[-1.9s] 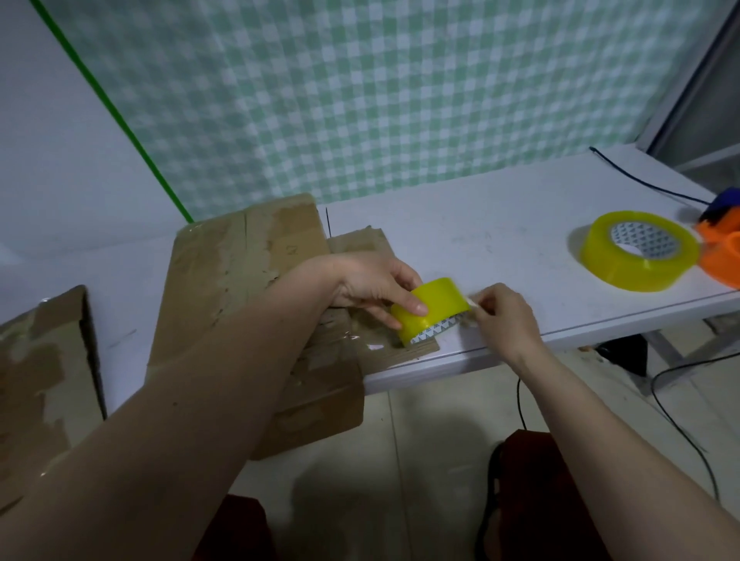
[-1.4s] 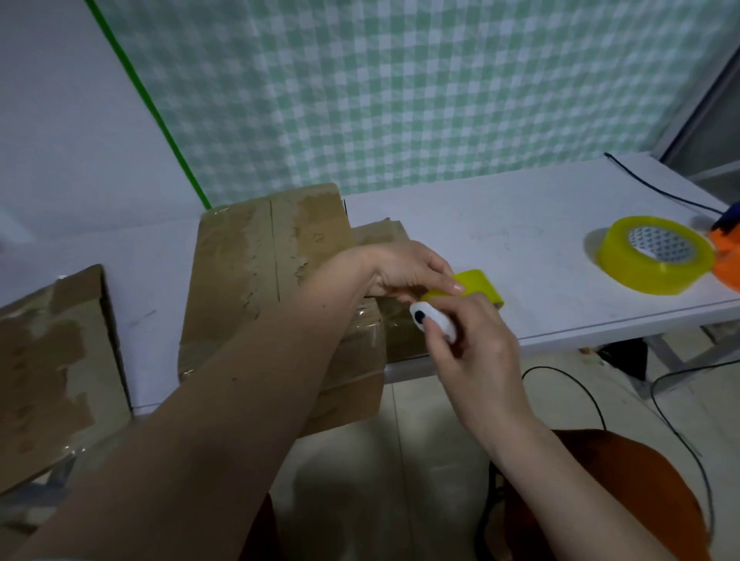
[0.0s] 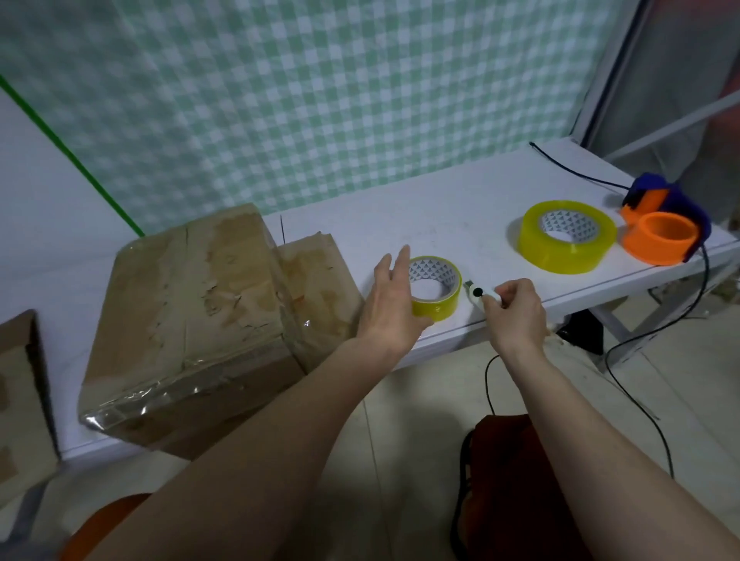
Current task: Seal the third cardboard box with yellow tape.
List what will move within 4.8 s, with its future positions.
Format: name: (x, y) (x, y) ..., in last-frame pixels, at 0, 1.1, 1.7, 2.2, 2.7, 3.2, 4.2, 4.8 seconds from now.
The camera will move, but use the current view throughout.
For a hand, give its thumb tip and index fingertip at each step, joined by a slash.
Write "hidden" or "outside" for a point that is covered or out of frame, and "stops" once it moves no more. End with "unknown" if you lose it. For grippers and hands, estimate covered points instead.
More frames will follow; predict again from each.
larger brown cardboard box: (202, 330) (196, 336) (204, 337) (200, 349) (198, 347) stops
left hand: (431, 318)/(404, 246) (212, 391)/(195, 344) (222, 389)/(198, 345) (127, 412)/(120, 340) (155, 459)/(94, 358) (146, 453)/(90, 360) (82, 426)/(87, 364) (135, 373)/(152, 340)
right hand: (491, 295)/(499, 292) (257, 280)/(241, 276) (255, 357)/(276, 297) (150, 381)/(177, 312) (92, 418)/(123, 325) (62, 433)/(92, 349) (102, 408)/(105, 357) (185, 370)/(182, 312)

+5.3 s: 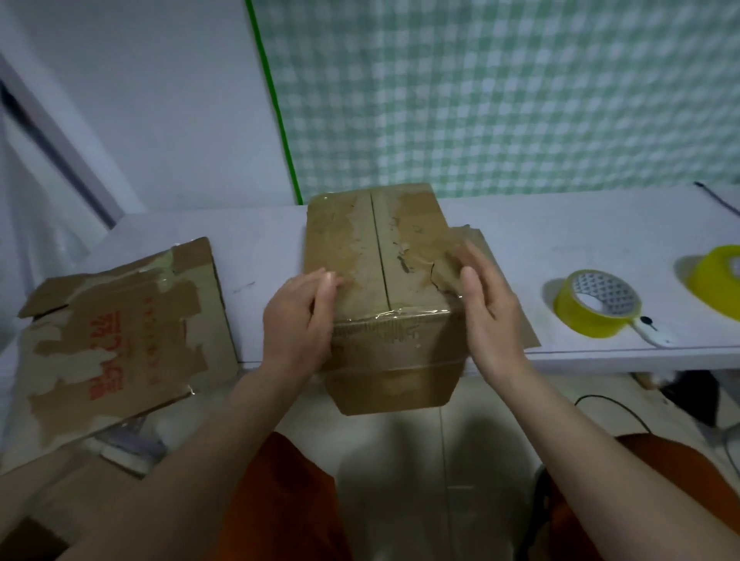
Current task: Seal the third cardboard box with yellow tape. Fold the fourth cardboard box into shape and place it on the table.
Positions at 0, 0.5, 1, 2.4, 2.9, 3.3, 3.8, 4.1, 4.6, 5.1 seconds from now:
larger brown cardboard box: (387, 295) (369, 297) (342, 281) (364, 252) (344, 223) (253, 199) hidden hidden hidden hidden
left hand: (325, 271)/(342, 271) (401, 318)/(361, 243) (323, 287)/(283, 235) (363, 210)/(362, 204) (268, 159)/(273, 179) (75, 210)/(89, 204) unknown
right hand: (464, 268)/(457, 246) (522, 330)/(538, 314) (441, 299)/(431, 317) (393, 280)/(416, 298) (422, 322)/(413, 308) (427, 269)/(413, 247) outside outside outside (16, 528)/(19, 516)

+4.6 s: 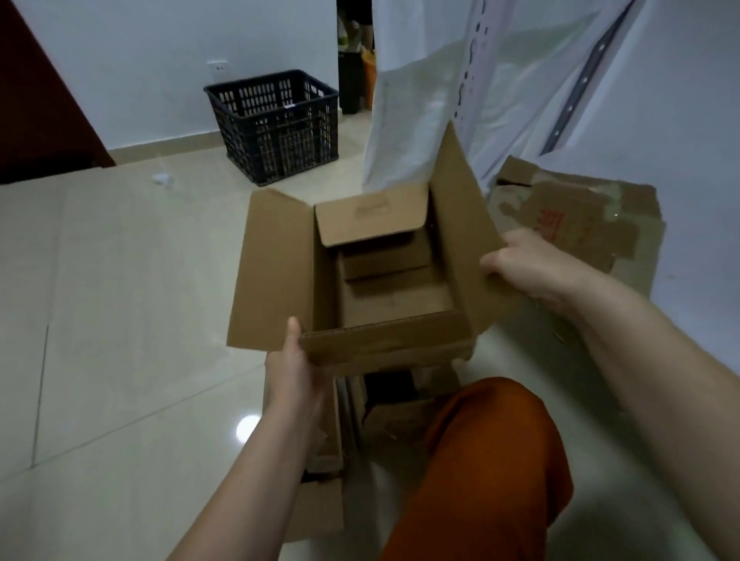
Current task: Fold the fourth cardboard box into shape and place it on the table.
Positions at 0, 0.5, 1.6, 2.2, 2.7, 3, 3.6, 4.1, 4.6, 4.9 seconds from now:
larger brown cardboard box: (379, 278) (416, 275) outside stops
cardboard box with red print: (578, 226) (578, 226) (581, 237) outside outside outside outside outside outside outside
left hand: (290, 318)/(308, 332) (336, 335)/(324, 340) (535, 287)/(573, 246) outside outside outside outside outside outside outside
right hand: (475, 264)/(471, 274) (448, 295)/(443, 290) (594, 339)/(586, 325) outside outside outside outside outside outside outside

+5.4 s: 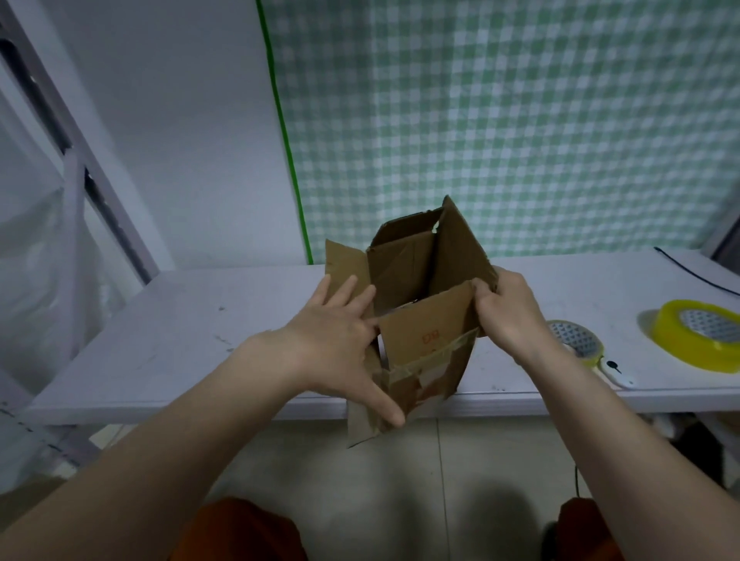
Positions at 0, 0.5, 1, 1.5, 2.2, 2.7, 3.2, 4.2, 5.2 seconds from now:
cardboard box with red print: (416, 318) (408, 329) (402, 325) (394, 326) (389, 324) (401, 323) (404, 328) (396, 335) (411, 336)
left hand: (400, 412)/(394, 316) (397, 362)/(375, 308) (385, 345)/(369, 309) (388, 323)/(356, 287) (376, 324)/(348, 283) (361, 285)/(301, 253) (422, 358)/(384, 285) (437, 368)/(391, 296) (424, 331)/(391, 264)
right hand: (475, 279)/(465, 298) (472, 297)/(459, 313) (475, 316)/(448, 307) (421, 317)/(434, 282) (390, 295)/(395, 251) (398, 311)/(410, 271) (410, 301)/(421, 273) (415, 309)/(418, 284) (449, 274)/(454, 261)

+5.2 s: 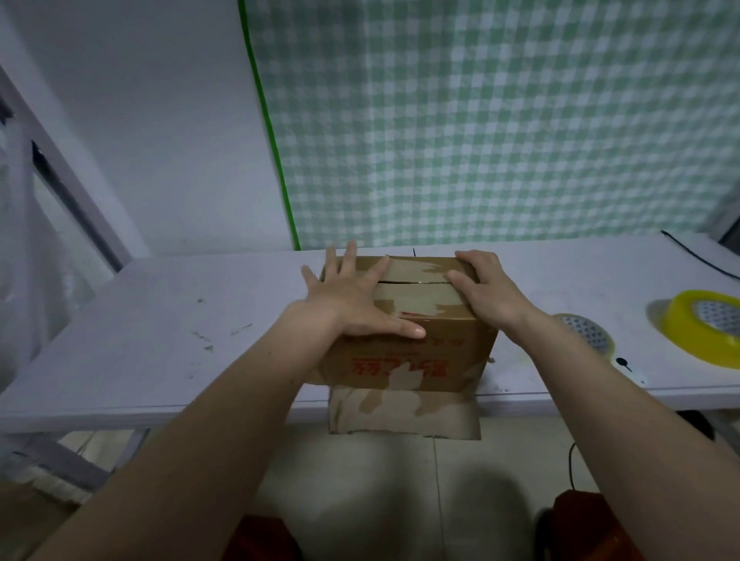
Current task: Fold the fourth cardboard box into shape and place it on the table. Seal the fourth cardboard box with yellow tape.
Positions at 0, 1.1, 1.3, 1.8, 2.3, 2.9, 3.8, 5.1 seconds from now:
small yellow tape roll: (584, 338) (567, 338) (575, 341) (578, 265) (389, 225) (387, 244) (392, 250) (390, 251)
left hand: (423, 333)/(384, 254) (466, 327)/(430, 258) (469, 326)/(439, 262) (474, 327)/(441, 265) (423, 278)/(356, 218) (422, 295)/(379, 226) (420, 298)/(376, 221) (426, 296)/(374, 222)
right hand: (450, 267)/(455, 250) (555, 330)/(548, 325) (560, 362)/(555, 343) (553, 297)/(556, 285) (413, 225)/(394, 240) (411, 233)/(388, 263) (418, 237)/(396, 250) (424, 254)/(400, 254)

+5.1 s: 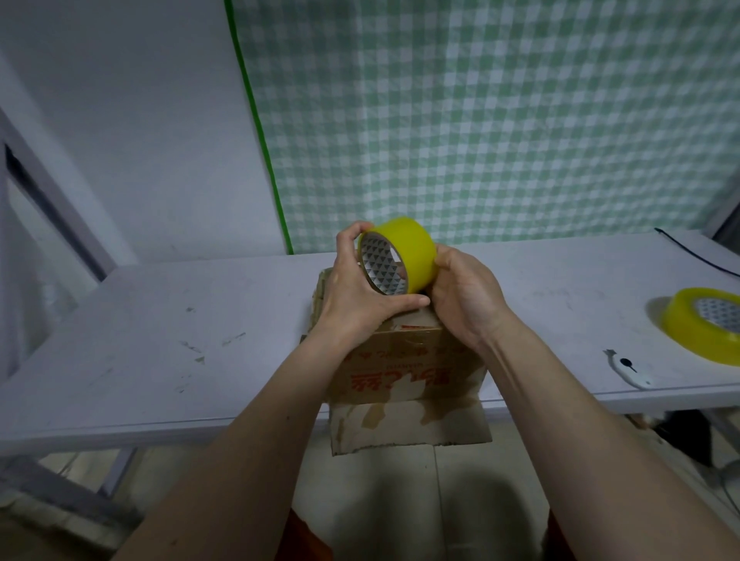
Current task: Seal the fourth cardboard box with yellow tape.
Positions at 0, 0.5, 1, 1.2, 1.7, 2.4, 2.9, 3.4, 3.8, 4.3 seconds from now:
right hand: (426, 257)/(401, 258) (402, 268)/(395, 254) (398, 274)/(392, 259) (401, 281)/(393, 260) (408, 257)/(394, 257) (428, 251)/(403, 260) (425, 256)/(407, 275) (427, 256)/(404, 266) (427, 262)/(401, 262) (429, 266)/(403, 261)

